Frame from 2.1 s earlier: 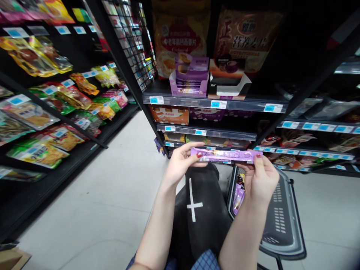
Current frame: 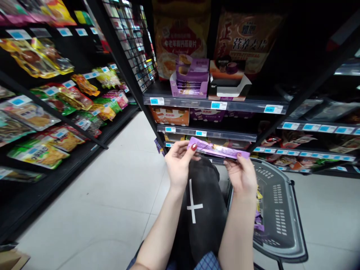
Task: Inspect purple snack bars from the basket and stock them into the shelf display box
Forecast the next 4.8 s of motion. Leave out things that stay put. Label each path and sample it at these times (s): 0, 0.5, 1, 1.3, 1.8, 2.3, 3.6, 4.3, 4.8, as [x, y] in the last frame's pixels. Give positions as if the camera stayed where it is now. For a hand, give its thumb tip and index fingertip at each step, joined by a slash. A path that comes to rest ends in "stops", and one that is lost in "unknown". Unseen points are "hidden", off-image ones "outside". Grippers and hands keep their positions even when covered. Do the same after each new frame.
purple snack bar: [218, 150] [191, 152] [203, 150] [207, 150] [217, 153] [217, 155] [212, 153] [210, 153] [214, 154]
left hand: [197, 145]/[193, 143] [178, 147]/[175, 143] [176, 140]/[173, 132] [180, 143]/[174, 131] [192, 149]/[190, 137] [196, 151]/[189, 141] [201, 147]/[198, 135] [198, 145]/[210, 142] [180, 143]/[193, 140]
right hand: [236, 154]/[238, 153] [205, 159]/[203, 158] [226, 158]/[227, 156] [234, 158]/[233, 155] [248, 158]/[250, 150] [241, 166]/[249, 155] [241, 155]/[243, 149] [226, 153]/[228, 153] [248, 152]/[238, 146]

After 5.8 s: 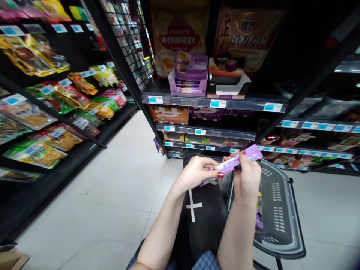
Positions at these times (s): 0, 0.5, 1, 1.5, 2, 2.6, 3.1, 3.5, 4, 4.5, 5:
purple snack bar: [231, 164] [233, 174] [235, 160] [233, 163] [229, 168] [228, 168] [224, 159] [223, 159] [225, 159] [224, 153] [223, 153]
left hand: [226, 176]/[227, 170] [224, 178]/[226, 190] [228, 178]/[225, 176] [227, 181]/[224, 181] [221, 187]/[218, 185] [214, 183]/[216, 180] [208, 161]/[206, 156] [205, 156]/[204, 155] [201, 156]/[201, 150] [197, 148]/[194, 142] [195, 148]/[194, 142]
right hand: [241, 150]/[233, 156] [266, 157]/[247, 156] [242, 153]/[240, 148] [233, 154]/[236, 151] [239, 152]/[238, 156] [251, 151]/[247, 155] [255, 153]/[252, 158] [254, 153]/[252, 158] [260, 162]/[257, 158] [249, 159]/[260, 152] [248, 159]/[259, 152]

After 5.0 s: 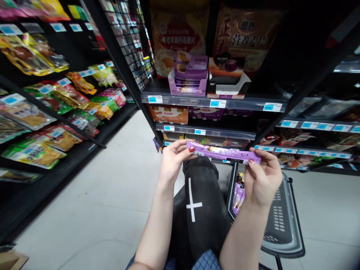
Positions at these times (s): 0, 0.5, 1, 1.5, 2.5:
right hand: [248, 158]/[259, 152] [246, 158]/[257, 151] [246, 159]/[256, 154] [247, 158]/[256, 155] [246, 157]/[250, 160]

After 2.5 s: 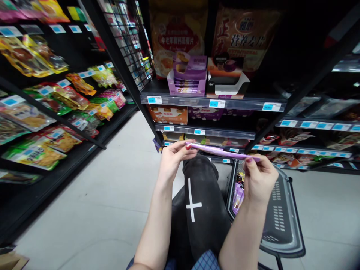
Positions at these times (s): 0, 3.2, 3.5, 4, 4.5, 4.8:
purple snack bar: [222, 152] [200, 74] [211, 139] [217, 152] [214, 154] [213, 155]
left hand: [193, 145]/[193, 142] [206, 69]/[206, 77] [216, 147]/[213, 149] [187, 146]/[182, 138] [184, 144]/[185, 143] [185, 144]/[185, 145]
right hand: [245, 157]/[249, 160] [252, 154]/[247, 156] [245, 109]/[231, 109] [251, 148]/[248, 146] [244, 151]/[246, 144] [245, 152]/[245, 147]

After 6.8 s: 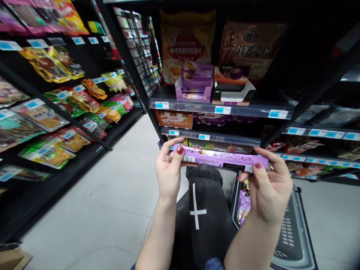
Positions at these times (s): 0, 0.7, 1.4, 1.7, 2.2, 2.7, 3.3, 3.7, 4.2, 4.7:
purple snack bar: [220, 159] [228, 159] [233, 172] [234, 177] [239, 174] [242, 171] [244, 165] [232, 160] stops
left hand: [183, 145]/[183, 139] [188, 147]/[194, 150] [214, 198]/[218, 181] [231, 211]/[229, 203] [242, 209]/[241, 200] [245, 193]/[247, 199] [220, 178]/[218, 159] [206, 160]/[198, 150] [205, 159]/[201, 149] [213, 166]/[210, 152]
right hand: [254, 161]/[258, 149] [264, 161]/[268, 154] [258, 163]/[274, 149] [249, 158]/[258, 145] [246, 158]/[249, 151] [252, 157]/[257, 151] [281, 162]/[270, 151] [272, 159]/[264, 152] [267, 160]/[260, 155] [260, 158]/[266, 155]

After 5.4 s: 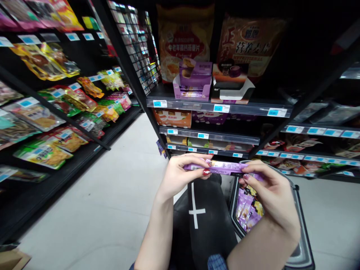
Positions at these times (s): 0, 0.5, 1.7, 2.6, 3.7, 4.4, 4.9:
purple snack bar: [224, 168] [225, 171] [226, 162] [230, 169] [213, 175] [213, 160] [205, 164]
left hand: [209, 171]/[209, 168] [210, 176]/[207, 175] [199, 159]/[197, 152] [208, 175]/[212, 169] [209, 158]/[213, 154] [208, 158]/[215, 157] [203, 154]/[203, 167]
right hand: [244, 176]/[244, 172] [254, 177]/[248, 178] [255, 162]/[260, 158] [259, 165]/[260, 162] [215, 159]/[217, 158] [220, 154]/[213, 159] [210, 161]/[203, 166]

